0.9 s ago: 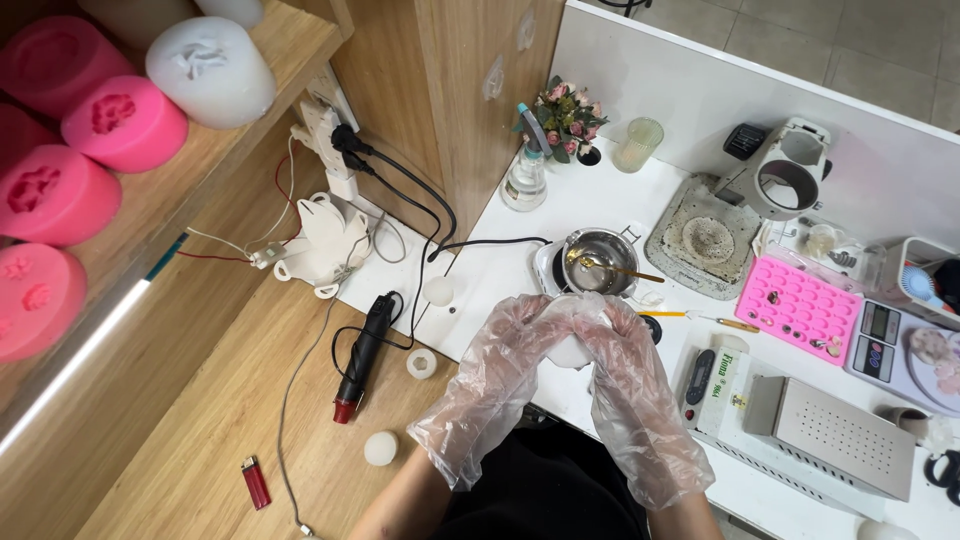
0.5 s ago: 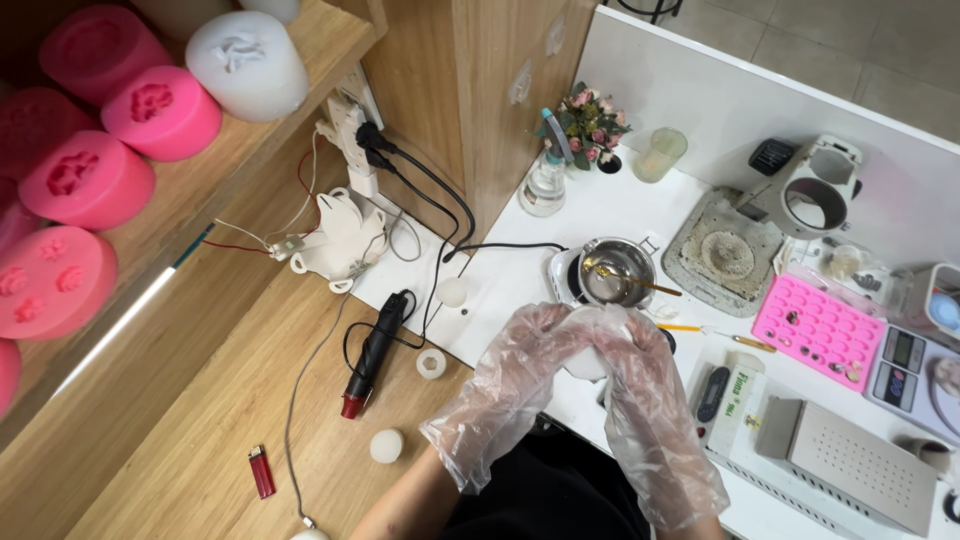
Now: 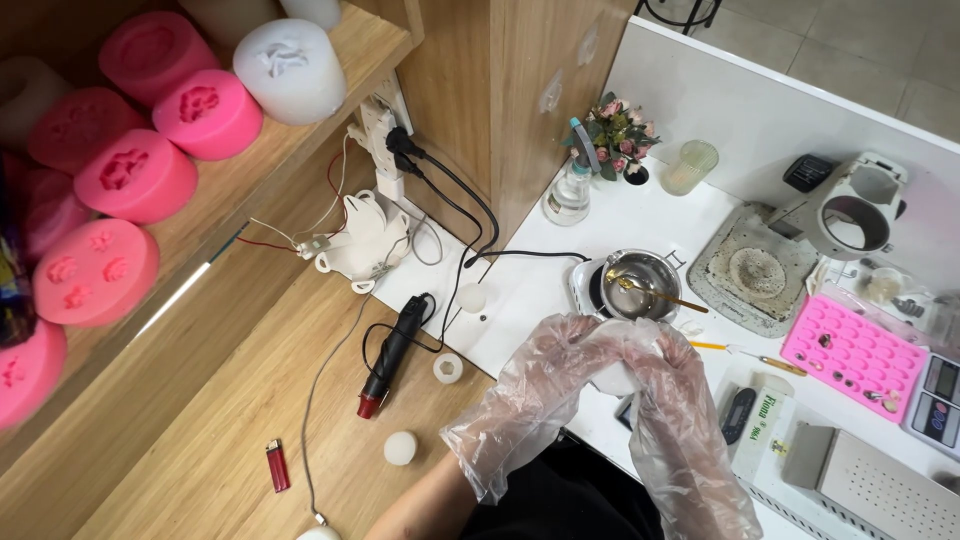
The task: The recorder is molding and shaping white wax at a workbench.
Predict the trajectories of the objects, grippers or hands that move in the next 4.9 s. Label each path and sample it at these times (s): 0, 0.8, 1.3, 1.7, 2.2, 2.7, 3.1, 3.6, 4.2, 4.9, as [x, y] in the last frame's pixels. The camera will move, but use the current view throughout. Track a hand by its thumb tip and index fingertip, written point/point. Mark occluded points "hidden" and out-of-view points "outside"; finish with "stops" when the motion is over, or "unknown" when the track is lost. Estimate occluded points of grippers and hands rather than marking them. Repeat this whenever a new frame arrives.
white round wax piece: [615, 357] [622, 349] [630, 343] [627, 337] [630, 336] [622, 314] [614, 322] [662, 302] [750, 327] [687, 309]
left hand: [611, 357]/[591, 330] [614, 346]/[605, 332] [619, 341]/[625, 336] [606, 348]/[616, 321] [614, 341]/[623, 318] [597, 315]/[596, 298] [583, 313]/[592, 309] [580, 289]/[621, 285] [570, 287]/[617, 284] [602, 293]/[640, 291]
right hand: [629, 346]/[617, 333] [636, 344]/[632, 327] [646, 344]/[644, 328] [637, 368]/[647, 336] [644, 371]/[653, 338] [705, 323]/[680, 296] [599, 359]/[639, 279] [635, 328]/[642, 279] [816, 336]/[744, 308] [676, 342]/[715, 308]

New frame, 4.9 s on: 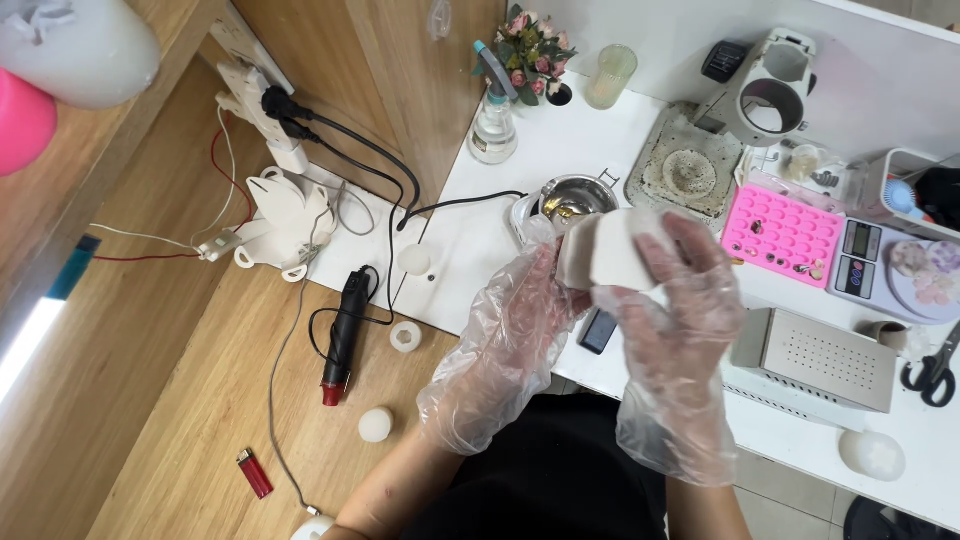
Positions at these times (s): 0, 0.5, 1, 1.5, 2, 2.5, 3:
white round wax piece: [627, 249] [592, 265] [592, 279] [586, 290] [611, 288] [713, 270] hidden
white squarish wax piece: [578, 253] hidden hidden hidden hidden [602, 284] [576, 262]
left hand: [537, 249]/[580, 235] [580, 270]/[587, 241] [589, 293]/[592, 266] [569, 303]/[556, 279] [587, 278]/[604, 271] [527, 252]/[596, 258] [496, 232]/[565, 237]
right hand: [619, 288]/[655, 242] [617, 283]/[638, 229] [606, 290]/[604, 261] [601, 290]/[592, 274] [617, 292]/[622, 252] [691, 297]/[696, 238] [670, 331]/[647, 333]

